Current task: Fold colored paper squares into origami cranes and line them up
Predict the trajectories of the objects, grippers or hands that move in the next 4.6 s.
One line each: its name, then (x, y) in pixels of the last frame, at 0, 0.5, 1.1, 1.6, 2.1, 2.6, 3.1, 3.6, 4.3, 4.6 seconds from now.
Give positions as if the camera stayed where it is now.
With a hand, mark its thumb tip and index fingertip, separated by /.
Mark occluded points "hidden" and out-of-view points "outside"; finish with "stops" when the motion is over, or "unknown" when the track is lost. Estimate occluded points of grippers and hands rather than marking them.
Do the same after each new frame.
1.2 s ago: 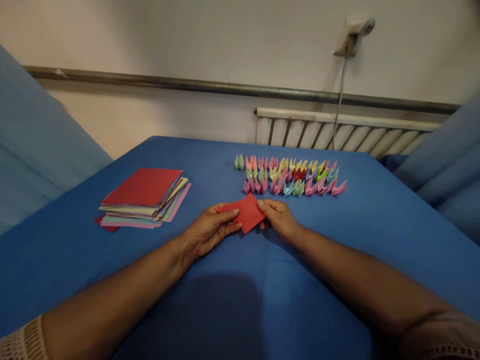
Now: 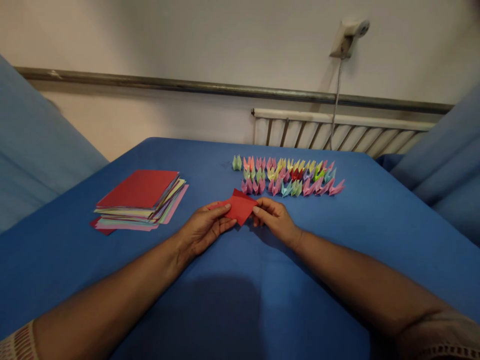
partly folded red origami paper: (241, 208) (242, 208) (244, 208) (243, 230) (242, 226) (242, 229) (241, 225) (245, 227) (241, 222) (235, 223)
left hand: (231, 210)/(233, 204) (234, 211)/(233, 207) (236, 213)/(237, 208) (246, 220)/(244, 223) (246, 223)/(245, 215) (243, 220)/(245, 219) (234, 213)/(240, 210) (244, 224)/(241, 220) (241, 214)/(234, 213) (243, 217)/(240, 213)
right hand: (252, 208)/(252, 213) (255, 204)/(253, 214) (255, 207)/(252, 213) (243, 223)/(249, 209) (244, 219)/(252, 218) (247, 213)/(252, 220) (248, 216)/(253, 217) (248, 215)/(252, 212) (244, 218)/(249, 218) (248, 213)/(248, 218)

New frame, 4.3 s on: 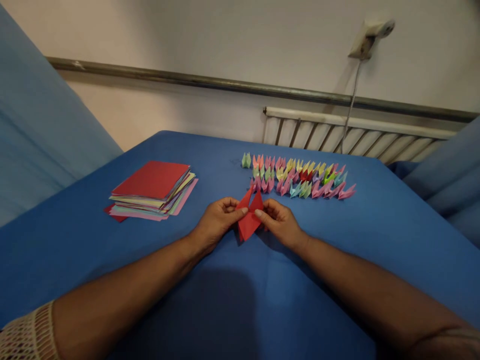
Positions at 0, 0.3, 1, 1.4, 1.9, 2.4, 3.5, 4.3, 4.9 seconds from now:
partly folded red origami paper: (249, 218) (244, 218) (248, 225) (248, 236) (248, 243) (257, 218) (256, 239) (250, 232) (256, 234)
left hand: (250, 210)/(243, 209) (252, 213)/(248, 209) (254, 214)/(254, 218) (260, 226)/(260, 230) (260, 237)/(258, 237) (258, 233)/(255, 220) (258, 224)/(255, 212) (256, 230)/(252, 223) (252, 238)/(257, 237)
right hand: (253, 214)/(257, 215) (258, 209)/(256, 215) (249, 222)/(259, 221) (253, 219)/(260, 221) (253, 218)/(259, 221) (265, 200)/(270, 206) unknown

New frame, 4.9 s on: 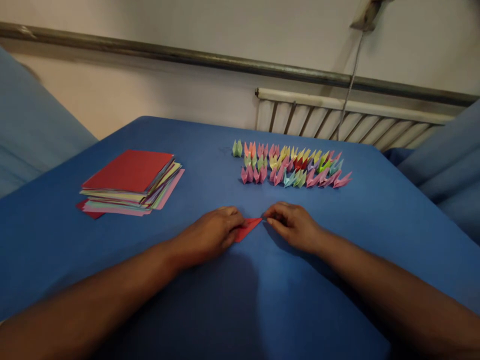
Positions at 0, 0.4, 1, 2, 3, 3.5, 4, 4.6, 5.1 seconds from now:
partly folded red origami paper: (246, 228) (246, 225) (248, 225) (248, 224) (248, 226) (249, 226) (250, 224) (243, 222) (235, 222)
left hand: (242, 232)/(248, 231) (246, 234)/(242, 228) (244, 228)/(239, 232) (244, 229)/(239, 232) (243, 227)/(242, 230) (242, 229)/(241, 233) (244, 240)/(246, 232) (237, 230)/(246, 226) (215, 238)/(229, 229)
right hand: (269, 224)/(264, 225) (268, 246)/(254, 230) (268, 246)/(253, 228) (268, 246)/(255, 227) (266, 246)/(256, 224) (265, 246)/(260, 223) (260, 247)/(264, 214) (253, 248)/(247, 223) (248, 245)/(242, 225)

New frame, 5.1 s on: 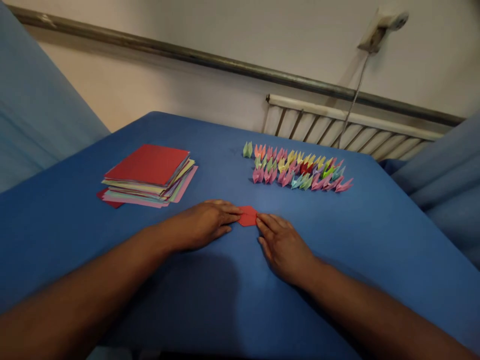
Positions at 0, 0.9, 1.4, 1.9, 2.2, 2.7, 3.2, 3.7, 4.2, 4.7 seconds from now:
left hand: (231, 230)/(242, 222) (225, 209)/(230, 206) (225, 210)/(231, 208) (229, 217)/(238, 209) (242, 226)/(248, 224) (244, 220)/(246, 222) (240, 216)/(239, 218) (244, 221)/(248, 223) (246, 211)/(248, 205) (243, 212)/(244, 212)
right hand: (260, 237)/(254, 219) (262, 237)/(256, 221) (263, 239)/(255, 222) (264, 239)/(255, 221) (260, 235)/(251, 223) (251, 222)/(250, 223) (253, 230)/(246, 224) stops

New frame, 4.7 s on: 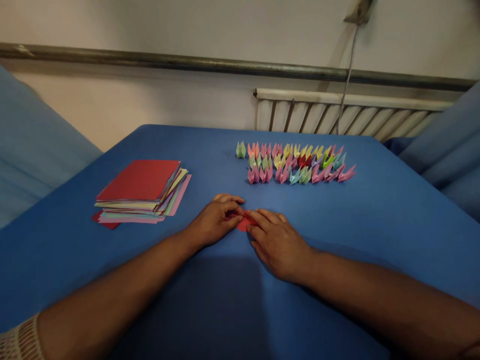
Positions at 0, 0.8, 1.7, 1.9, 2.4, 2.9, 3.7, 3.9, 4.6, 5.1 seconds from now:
partly folded red origami paper: (245, 221) (246, 222) (244, 221) (245, 222) (248, 221) (254, 218) stops
left hand: (241, 218)/(243, 217) (242, 228)/(252, 226) (240, 217)/(242, 217) (240, 217)/(240, 218) (246, 217)/(244, 211) (249, 218)/(245, 219) (243, 228)/(250, 220) (246, 221)/(247, 222) (250, 222)/(247, 221) (247, 220)/(247, 222)
right hand: (252, 239)/(246, 230) (254, 237)/(245, 229) (255, 229)/(245, 221) (255, 229)/(248, 219) (257, 222)/(254, 223) (255, 221)/(253, 211) (257, 225)/(257, 223) (260, 222)/(259, 223) (263, 237)/(255, 228) (266, 235)/(257, 227)

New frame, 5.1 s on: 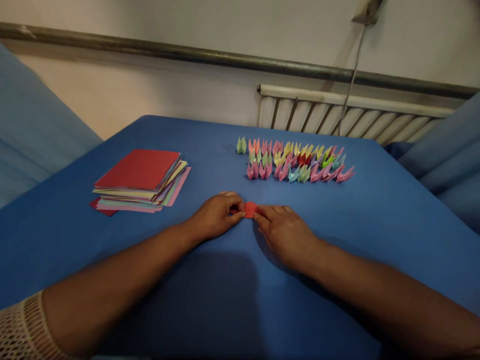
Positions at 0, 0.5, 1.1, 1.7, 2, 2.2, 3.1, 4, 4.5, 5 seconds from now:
partly folded red origami paper: (250, 210) (246, 207) (245, 211) (250, 212) (250, 211) (250, 211) (252, 212) (250, 217) (251, 220) (253, 206)
left hand: (244, 214)/(243, 216) (249, 212)/(250, 203) (248, 217)/(252, 211) (248, 214)/(249, 215) (248, 212)/(248, 214) (248, 215)/(249, 215) (251, 209)/(248, 212) (249, 214)/(248, 211) (250, 218)/(248, 218) (256, 205)/(248, 208)
right hand: (261, 229)/(253, 221) (254, 233)/(247, 219) (255, 231)/(249, 219) (254, 217)/(252, 216) (255, 216)/(252, 216) (254, 215)/(253, 216) (256, 210)/(256, 210) (256, 216)/(257, 213) (256, 217)/(257, 217) (254, 204)/(257, 207)

